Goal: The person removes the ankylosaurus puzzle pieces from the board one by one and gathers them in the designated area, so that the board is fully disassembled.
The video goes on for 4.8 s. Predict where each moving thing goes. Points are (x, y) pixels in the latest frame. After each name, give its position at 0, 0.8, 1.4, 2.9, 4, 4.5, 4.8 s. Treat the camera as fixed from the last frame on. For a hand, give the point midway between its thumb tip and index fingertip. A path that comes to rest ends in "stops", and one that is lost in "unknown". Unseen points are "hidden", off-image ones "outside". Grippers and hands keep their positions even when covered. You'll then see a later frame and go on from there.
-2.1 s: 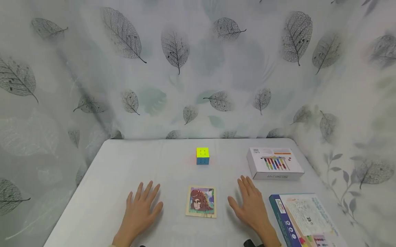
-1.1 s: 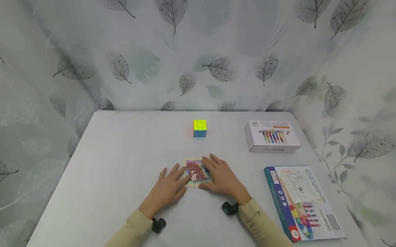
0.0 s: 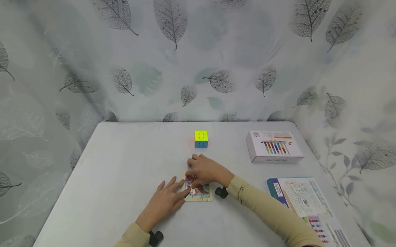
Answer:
purple and red-brown corner puzzle piece: (189, 178) (188, 178) (187, 177) (190, 172) (216, 171) stops
right hand: (191, 183) (190, 183) (191, 182) (192, 170) (216, 167) stops

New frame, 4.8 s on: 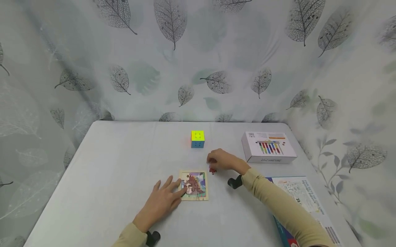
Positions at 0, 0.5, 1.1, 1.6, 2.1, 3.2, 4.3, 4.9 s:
red-brown and purple edge puzzle piece: (194, 176) (194, 176) (193, 176) (193, 175) (193, 175) (194, 174) (224, 169) (223, 169)
right hand: (210, 166) (197, 175) (192, 179) (192, 179) (193, 179) (195, 175) (226, 168) (224, 169)

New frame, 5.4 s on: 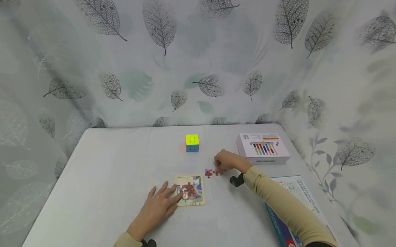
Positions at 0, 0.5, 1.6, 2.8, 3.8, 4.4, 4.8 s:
right hand: (219, 171) (219, 170) (192, 185) (195, 187) stops

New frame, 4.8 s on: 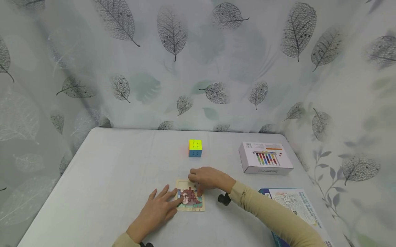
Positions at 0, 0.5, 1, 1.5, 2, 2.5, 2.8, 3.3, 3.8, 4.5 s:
purple and green corner puzzle piece: (197, 185) (198, 185) (198, 185) (203, 181) (218, 175) (229, 175) (230, 176) stops
right hand: (197, 190) (198, 188) (199, 189) (204, 181) (218, 177) (230, 175) (233, 175) (233, 177) (233, 178) (229, 177)

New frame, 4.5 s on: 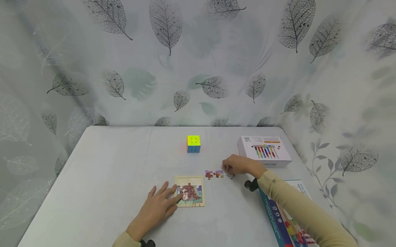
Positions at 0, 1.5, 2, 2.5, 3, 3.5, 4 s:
right hand: (228, 172) (229, 173) (219, 173) (198, 182) (185, 193) stops

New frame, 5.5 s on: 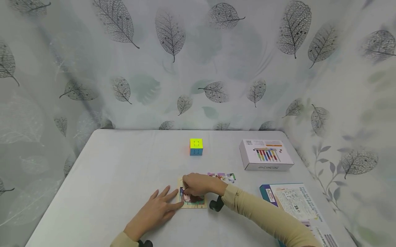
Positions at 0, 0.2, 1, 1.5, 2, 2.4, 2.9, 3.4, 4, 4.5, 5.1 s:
blue and white edge puzzle piece: (183, 191) (184, 192) (199, 182) (212, 184) (212, 187) (212, 187) (212, 187) (212, 187) hidden hidden hidden
right hand: (186, 192) (186, 192) (202, 183) (214, 183) (214, 186) (213, 185) (212, 185) (212, 185) (199, 185) (195, 190) (196, 191)

